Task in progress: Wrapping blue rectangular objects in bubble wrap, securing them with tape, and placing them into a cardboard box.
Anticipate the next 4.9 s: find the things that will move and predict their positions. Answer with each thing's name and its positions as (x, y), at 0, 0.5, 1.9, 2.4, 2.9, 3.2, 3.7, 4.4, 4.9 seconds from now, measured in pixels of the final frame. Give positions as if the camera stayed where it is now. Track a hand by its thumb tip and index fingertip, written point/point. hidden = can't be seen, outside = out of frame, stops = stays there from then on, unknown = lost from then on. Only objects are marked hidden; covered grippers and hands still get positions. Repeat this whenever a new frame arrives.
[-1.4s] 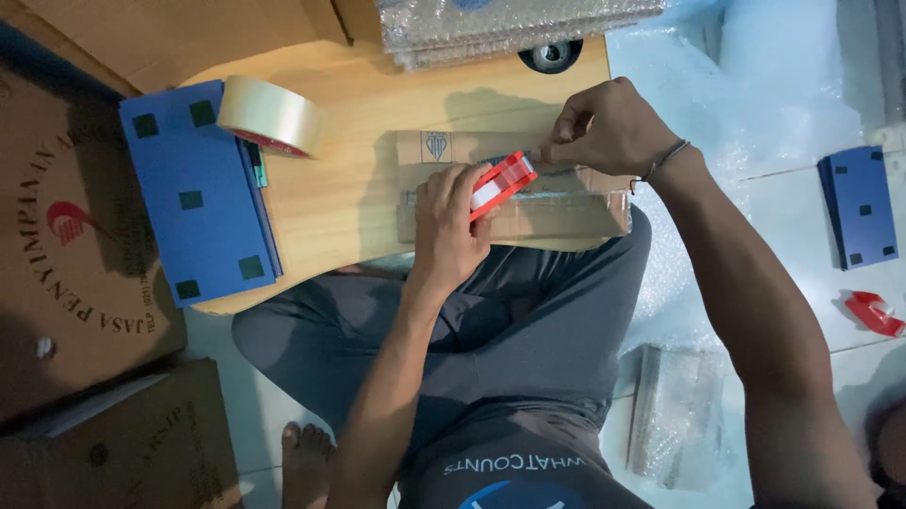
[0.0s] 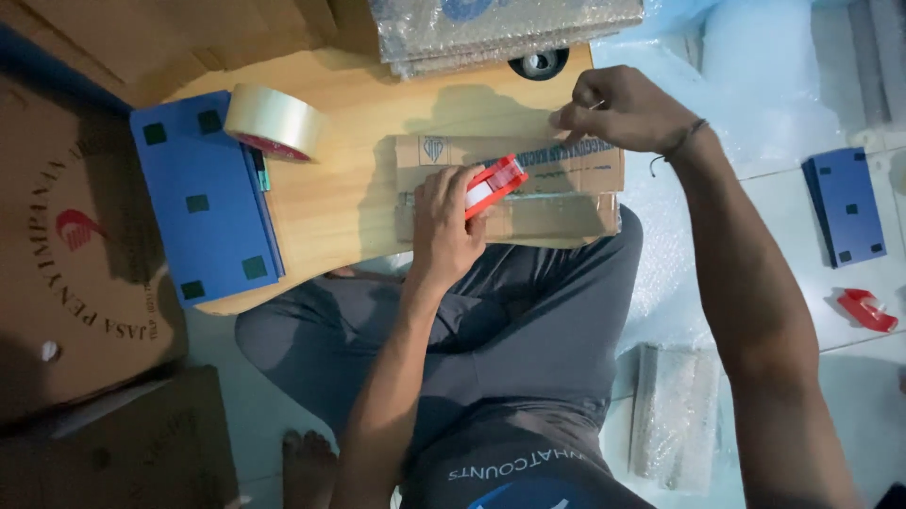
red tape dispenser: (494, 184) (493, 179) (349, 190) stops
left hand: (480, 215)/(482, 168) (492, 198)/(486, 158) (531, 141)/(524, 140) (498, 147)/(486, 144) (516, 210)/(506, 189) (509, 200)/(494, 189) (514, 191)/(511, 179) (512, 201)/(511, 184) (505, 205)/(507, 181)
right hand: (558, 121)/(589, 127) (533, 206)/(566, 146) (538, 204)/(559, 141) (539, 211)/(559, 125) (528, 202)/(542, 175) (512, 218)/(539, 172) stops

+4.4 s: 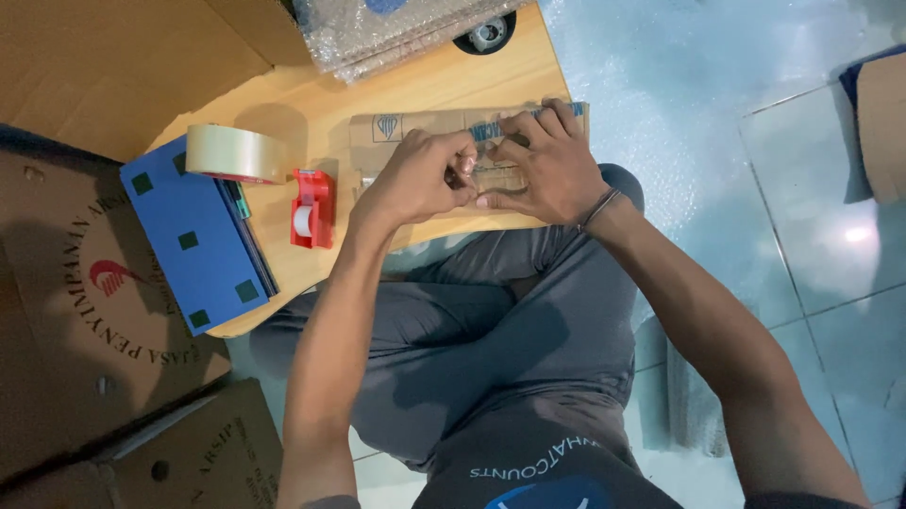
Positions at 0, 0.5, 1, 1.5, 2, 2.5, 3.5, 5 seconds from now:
left hand: (468, 193)/(461, 176) (465, 196)/(460, 173) (466, 192)/(457, 175) (466, 201)/(462, 186) (468, 189)/(467, 176) (464, 188)/(448, 157) (455, 179)/(465, 148) (476, 149)/(449, 117)
right hand: (475, 205)/(498, 156) (474, 205)/(495, 156) (473, 207)/(497, 158) (474, 208)/(494, 157) (473, 205)/(494, 155) (476, 205)/(495, 156) (481, 204)/(482, 176) (479, 210)/(481, 181)

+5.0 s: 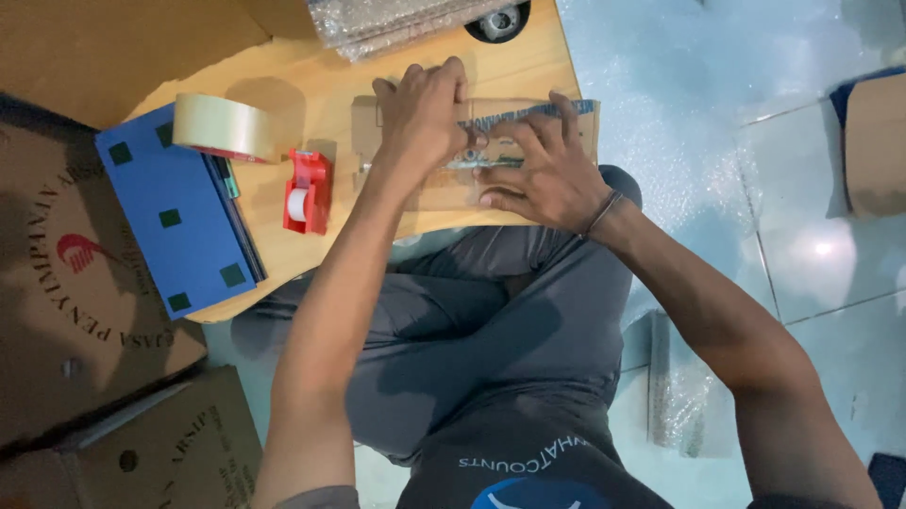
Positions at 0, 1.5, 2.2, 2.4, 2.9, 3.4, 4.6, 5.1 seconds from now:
red tape dispenser: (306, 191) (306, 191) (306, 191) (306, 191) (348, 186) (419, 185) (394, 176) (374, 188)
left hand: (481, 139)/(456, 104) (459, 124)/(466, 112) (365, 207)/(320, 208) (352, 214)/(279, 186) (365, 214)/(319, 183) (410, 206)/(409, 163) (372, 208)/(386, 165) (347, 225)/(353, 174)
right hand: (483, 200)/(486, 171) (465, 184)/(483, 166) (467, 180)/(476, 120) (470, 178)/(476, 113) (473, 174)/(437, 124) (454, 177)/(435, 149) (455, 167)/(466, 164) (467, 158)/(474, 162)

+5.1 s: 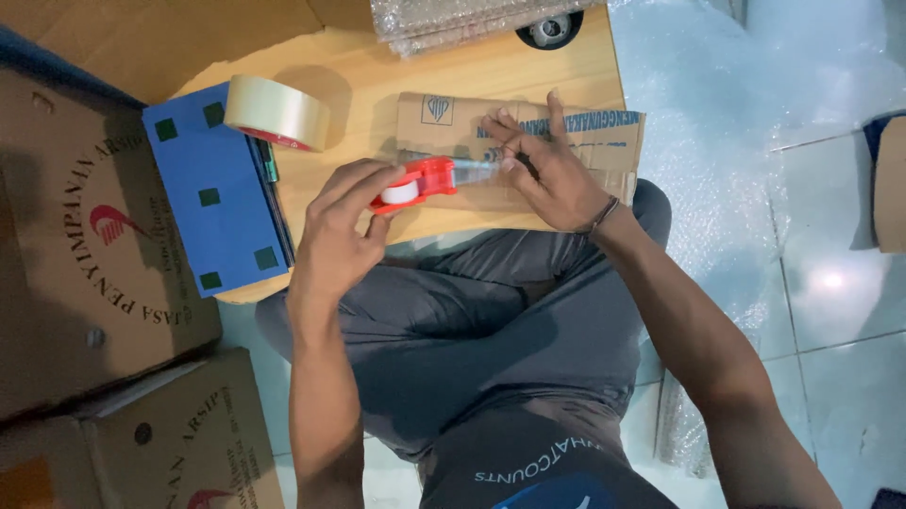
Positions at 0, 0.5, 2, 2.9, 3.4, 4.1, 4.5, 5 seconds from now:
red tape dispenser: (416, 184) (413, 187) (380, 224) (343, 195) (353, 187) stops
left hand: (386, 219)/(399, 168) (393, 217)/(397, 173) (344, 251)/(330, 225) (352, 219)/(301, 189) (472, 167)/(460, 161) (423, 172)/(407, 184) (461, 166)/(453, 151) (460, 154)/(466, 134)
right hand: (508, 162)/(513, 166) (505, 170)/(513, 171) (494, 186)/(503, 183) (513, 142)/(503, 167) (513, 148)/(504, 164) (492, 182)/(508, 160) (497, 180)/(501, 143) (481, 191)/(506, 142)

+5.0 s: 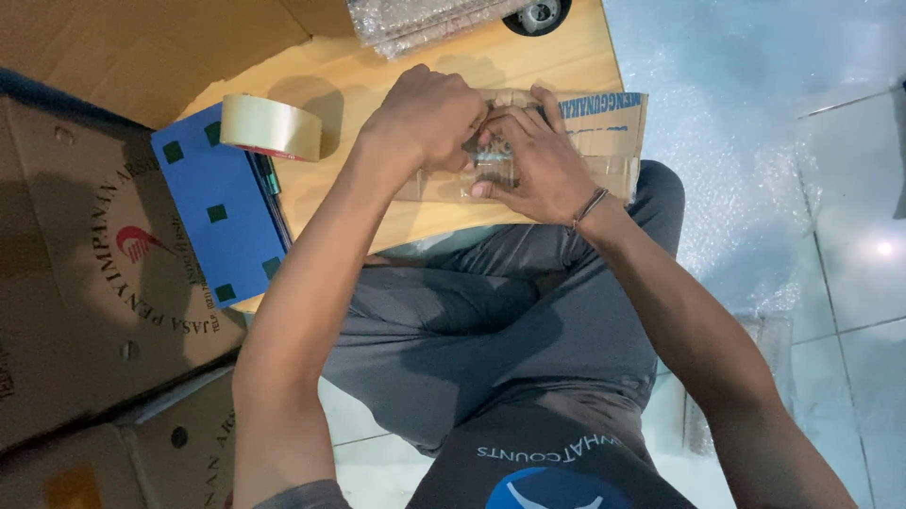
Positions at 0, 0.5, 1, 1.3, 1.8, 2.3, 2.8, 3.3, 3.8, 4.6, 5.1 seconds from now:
left hand: (450, 156)/(454, 135) (464, 142)/(457, 120) (462, 151)/(453, 111) (463, 151)/(456, 117) (469, 131)/(466, 117) (466, 116)/(469, 115) (441, 131)/(432, 128) (464, 199)/(462, 169) (472, 204)/(467, 161) (521, 244)/(489, 179) (547, 226)/(517, 167)
right hand: (466, 191)/(491, 141) (460, 188)/(499, 132) (462, 189)/(488, 139) (466, 195)/(487, 142) (463, 197)/(489, 127) (459, 190)/(469, 171) (458, 174)/(472, 150) (511, 158)/(495, 129) (526, 163)/(535, 136) (536, 219)/(564, 128) (537, 214)/(564, 128)

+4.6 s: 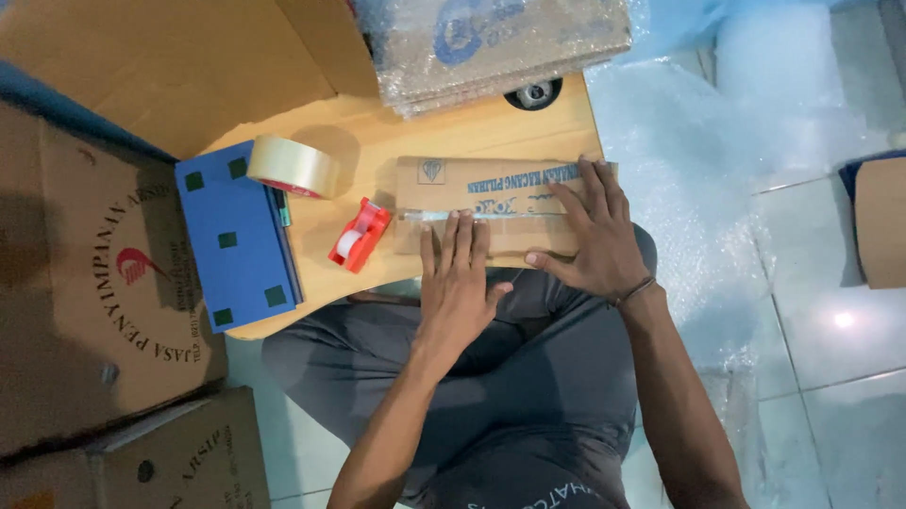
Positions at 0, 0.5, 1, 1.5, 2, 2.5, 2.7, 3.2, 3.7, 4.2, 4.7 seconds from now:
red tape dispenser: (360, 235) (360, 235) (360, 235) (357, 265) (368, 319) (370, 325) (377, 327) (398, 328) (404, 321) (404, 319) (391, 328)
folded cardboard package with blue print: (505, 208) (506, 210) (510, 211) (497, 191) stops
left hand: (510, 284)/(484, 222) (535, 269)/(511, 214) (448, 253)/(397, 207) (366, 284)/(336, 253) (361, 342)/(352, 298) (354, 348)/(351, 310) (365, 355)/(355, 311) (391, 349)/(378, 306) (399, 343)/(386, 302) (399, 341)/(386, 300) (387, 346)/(376, 311)
right hand: (525, 261)/(552, 183) (526, 257)/(552, 183) (531, 260)/(558, 187) (437, 296)/(437, 262) (380, 319)/(378, 308) (398, 329)/(406, 323) (446, 309)/(462, 320) (483, 294)/(504, 306) (452, 303)/(498, 309) (455, 292)/(491, 309) (453, 313)/(473, 270)

